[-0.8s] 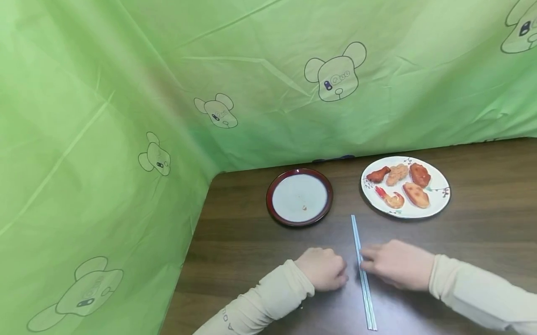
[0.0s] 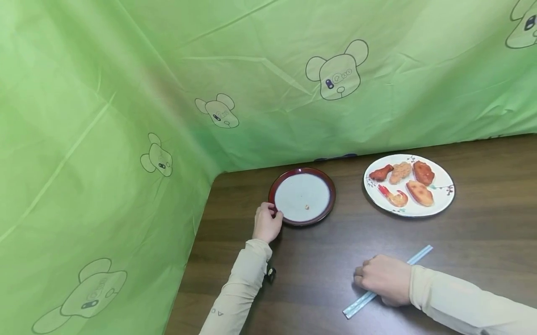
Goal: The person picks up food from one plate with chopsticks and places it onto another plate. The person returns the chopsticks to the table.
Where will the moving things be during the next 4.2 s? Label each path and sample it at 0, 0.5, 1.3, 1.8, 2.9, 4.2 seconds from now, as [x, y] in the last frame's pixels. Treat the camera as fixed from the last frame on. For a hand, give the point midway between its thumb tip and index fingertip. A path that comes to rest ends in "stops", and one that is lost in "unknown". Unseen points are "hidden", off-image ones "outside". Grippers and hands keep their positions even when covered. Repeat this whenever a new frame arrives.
pair of light blue chopsticks: [388, 281] [388, 283] [388, 283] [392, 287] [387, 223] [401, 225]
right hand: [379, 290] [383, 291] [380, 288] [384, 293] [394, 231] [401, 231]

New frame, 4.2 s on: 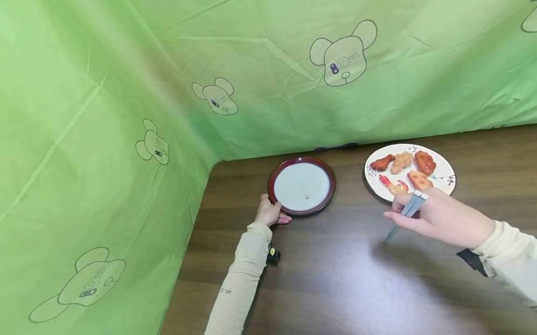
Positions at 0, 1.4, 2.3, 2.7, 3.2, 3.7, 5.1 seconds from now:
pair of light blue chopsticks: [405, 217] [451, 179] [438, 176] [442, 177] [443, 174] [438, 175] [447, 176]
right hand: [404, 222] [431, 182] [422, 181] [422, 178] [423, 172] stops

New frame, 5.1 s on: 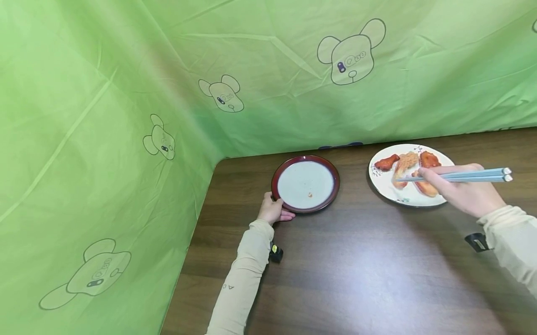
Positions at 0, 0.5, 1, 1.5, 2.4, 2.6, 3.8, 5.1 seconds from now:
pair of light blue chopsticks: [453, 177] [465, 170] [464, 171] [458, 173] [455, 171] [432, 172] [370, 178] [441, 157]
curled shrimp with red tail: [400, 179] [403, 179] [404, 180] [399, 180] [384, 174] [366, 174] [325, 183] [323, 185]
right hand: [429, 174] [451, 174] [450, 173] [444, 178] [432, 171] [413, 173] [359, 172] [433, 159]

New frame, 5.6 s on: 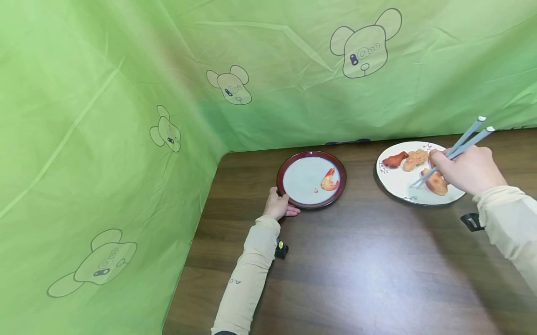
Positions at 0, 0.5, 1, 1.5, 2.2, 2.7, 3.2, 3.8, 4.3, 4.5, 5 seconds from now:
pair of light blue chopsticks: [451, 155] [448, 157] [448, 153] [444, 151] [452, 147] [460, 141] [463, 141] [451, 138] [449, 138] [438, 141] [436, 142]
right hand: [445, 161] [442, 162] [447, 160] [442, 160] [437, 149] [448, 143] [450, 136] [440, 134] [434, 136] [424, 140] [422, 143]

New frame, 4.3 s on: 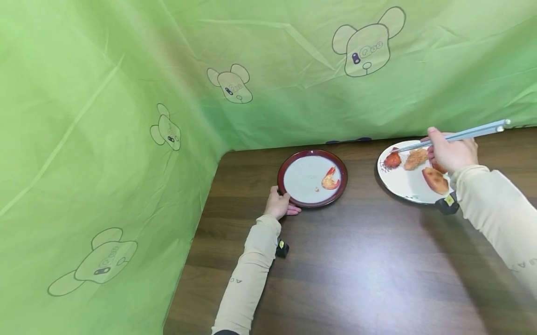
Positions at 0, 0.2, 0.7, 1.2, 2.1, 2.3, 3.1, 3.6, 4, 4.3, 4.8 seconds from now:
pair of light blue chopsticks: [451, 138] [440, 141] [438, 142] [439, 142] [441, 152] [446, 156] [457, 158] [439, 154] [399, 153] [377, 158] [372, 163]
red-brown chicken drumstick: [393, 160] [390, 161] [392, 162] [393, 166] [393, 165] [393, 165] [391, 156] [370, 153] [335, 159] [323, 165] [318, 166]
right hand: [436, 136] [426, 139] [424, 142] [434, 139] [428, 148] [430, 151] [440, 157] [419, 154] [380, 149] [365, 150] [364, 153]

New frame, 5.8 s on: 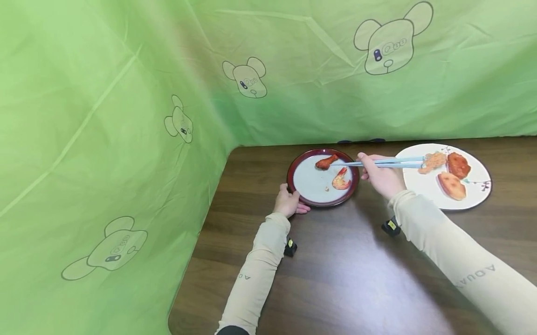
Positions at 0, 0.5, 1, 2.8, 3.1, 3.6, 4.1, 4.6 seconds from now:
pair of light blue chopsticks: [378, 164] [356, 173] [350, 167] hidden [522, 181] [513, 181] [498, 185] [501, 181]
orange grilled chicken wing: [451, 186] [451, 186] [451, 186] [451, 186] [454, 185] [448, 184] [437, 185] [436, 185]
right hand: [366, 158] [344, 168] [340, 161] unknown

